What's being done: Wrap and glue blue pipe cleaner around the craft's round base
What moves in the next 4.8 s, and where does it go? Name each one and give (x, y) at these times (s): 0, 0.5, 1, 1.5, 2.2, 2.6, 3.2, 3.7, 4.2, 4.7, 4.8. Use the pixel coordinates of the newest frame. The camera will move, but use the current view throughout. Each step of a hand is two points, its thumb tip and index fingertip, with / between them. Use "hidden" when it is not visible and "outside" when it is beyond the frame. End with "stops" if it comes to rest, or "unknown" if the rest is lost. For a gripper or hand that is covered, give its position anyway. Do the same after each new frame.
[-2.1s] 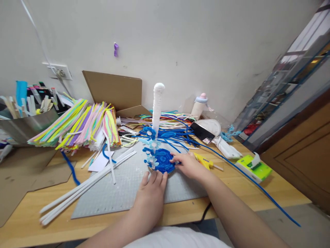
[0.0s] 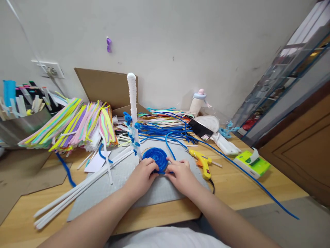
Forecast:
white-handled scissors: hidden hidden hidden hidden hidden (117, 135) (133, 126) (148, 117) (183, 135) (195, 202) (193, 201)
medium blue pipe cleaner piece: (168, 146) (168, 146) (168, 148) (167, 152) stops
left hand: (157, 173)/(159, 173) (157, 173)/(160, 173) (156, 173)/(159, 173) (156, 173)/(158, 174) (155, 174)/(157, 175) (154, 175)/(157, 175) (155, 174)/(156, 176) (155, 175)/(157, 175) (154, 174)/(158, 174) (147, 174)/(142, 168) (146, 174)/(139, 163)
right hand: (167, 173)/(166, 176) (167, 173)/(166, 175) (169, 176)/(167, 179) (174, 169)/(175, 171) (155, 142)/(150, 145) unknown

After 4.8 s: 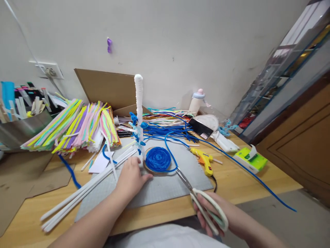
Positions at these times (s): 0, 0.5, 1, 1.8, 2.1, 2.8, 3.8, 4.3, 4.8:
craft with round blue base and white stem: (158, 159) (158, 158) (158, 148) (161, 151) (161, 152) (160, 152) (155, 160) stops
white-handled scissors: (199, 196) (202, 200) (198, 193) (176, 172) (177, 171) (176, 170) (174, 157) (177, 156) (177, 156)
medium blue pipe cleaner piece: (170, 151) (170, 151) (175, 143) (178, 146) (178, 145) (177, 142) (161, 137) stops
left hand: (151, 173)/(143, 162) (152, 149)/(156, 146) (146, 136)/(152, 139) (148, 140)/(154, 142) (148, 140)/(154, 142) (148, 141)/(153, 143) (149, 147)/(149, 148) (147, 168)/(148, 165) (156, 175)/(157, 172)
right hand: (194, 191)/(195, 209) (195, 195)/(196, 210) (195, 205)/(199, 200) (169, 175)/(180, 171) (171, 173)/(179, 172) (171, 172)/(177, 171) (176, 162)/(179, 160) (206, 162)/(212, 163) (203, 162)/(208, 167)

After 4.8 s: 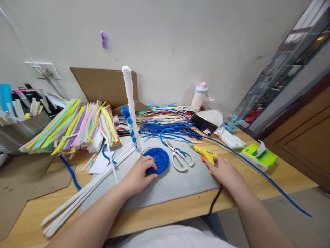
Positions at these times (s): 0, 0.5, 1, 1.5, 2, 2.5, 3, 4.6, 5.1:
long blue pipe cleaner: (250, 165) (250, 165) (250, 165) (250, 165) (250, 165) (250, 165) (250, 165) (209, 98) (231, 134)
right hand: (206, 160)/(212, 165) (203, 155)/(205, 154) (161, 174)/(156, 173) (159, 175)/(159, 177) (160, 174)/(157, 176) (160, 176)/(157, 177) (167, 170)/(160, 169) (176, 91)/(180, 96) unknown

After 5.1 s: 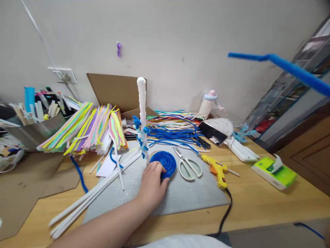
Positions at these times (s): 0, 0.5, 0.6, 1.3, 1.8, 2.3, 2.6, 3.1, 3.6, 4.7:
long blue pipe cleaner: (245, 146) (284, 210) (279, 199) (171, 199) (208, 214) (191, 212) (195, 211) (192, 218) (195, 212) (196, 222)
short white pipe cleaner: (119, 167) (119, 167) (119, 167) (119, 167) (119, 167) (119, 167) (119, 167) (119, 167) (119, 167) (121, 176)
left hand: (166, 179)/(166, 174) (211, 233)/(212, 209) (196, 212)/(200, 211) (165, 200)/(165, 204) (144, 174)/(143, 184) (146, 169)/(154, 154) (144, 184)/(143, 160) (149, 183)/(146, 157) (156, 182)/(152, 168) (128, 149)/(128, 159)

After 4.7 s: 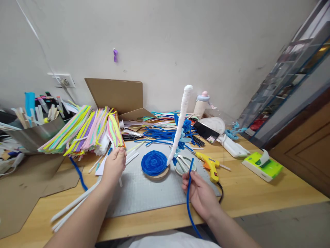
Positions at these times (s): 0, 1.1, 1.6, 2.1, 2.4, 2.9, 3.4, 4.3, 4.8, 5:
white-handled scissors: (183, 163) (183, 163) (183, 163) (183, 163) (182, 165) (179, 156) stops
yellow hot glue gun: (209, 165) (209, 165) (209, 165) (209, 165) (209, 165) (203, 158) (212, 163) (205, 182) (205, 183) (201, 183)
long blue pipe cleaner: (189, 212) (189, 213) (186, 218) (158, 184) (158, 226) (159, 224) (158, 229) (150, 239) (152, 243) (153, 240)
short white pipe cleaner: (119, 172) (114, 159) (106, 154) (102, 176) stops
short curved blue pipe cleaner: (110, 151) (110, 151) (108, 151) (107, 162) stops
left hand: (125, 147)/(125, 157) (126, 151)/(126, 159) (129, 157)/(128, 156) (160, 179)/(165, 186) (139, 159)/(140, 167) (140, 161)/(141, 166) (142, 164)/(143, 173) (154, 183)/(156, 178) (155, 177)/(155, 180) (148, 165)/(147, 168)
right hand: (190, 172)/(191, 174) (189, 174)/(189, 174) (185, 181)/(185, 182) (160, 188)/(160, 193) (187, 170)/(187, 166) (200, 156)/(200, 157) (212, 169)/(217, 173) (198, 189)/(197, 189) (197, 189)/(198, 189) (192, 190)/(191, 187)

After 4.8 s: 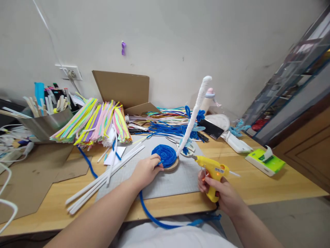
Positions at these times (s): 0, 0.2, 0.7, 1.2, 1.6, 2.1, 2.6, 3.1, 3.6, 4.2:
yellow hot glue gun: (213, 171) (208, 171) (195, 168) (195, 170) (191, 171) (188, 170) (188, 170) (183, 170) (184, 170) (191, 169)
left hand: (162, 167)/(162, 170) (155, 156)/(154, 159) (162, 171)/(162, 169) (161, 167)/(161, 169) (155, 156)/(156, 154) (161, 166)/(161, 168) (152, 155)/(154, 148) (159, 162)/(163, 163) stops
right hand: (204, 177)/(204, 178) (199, 179)/(197, 177) (188, 168)/(187, 176) (191, 168)/(188, 178) (186, 171)/(186, 182) (185, 171)/(183, 181) (184, 171)/(183, 182) (180, 171)/(183, 183) (181, 171)/(186, 183) (187, 170)/(193, 182)

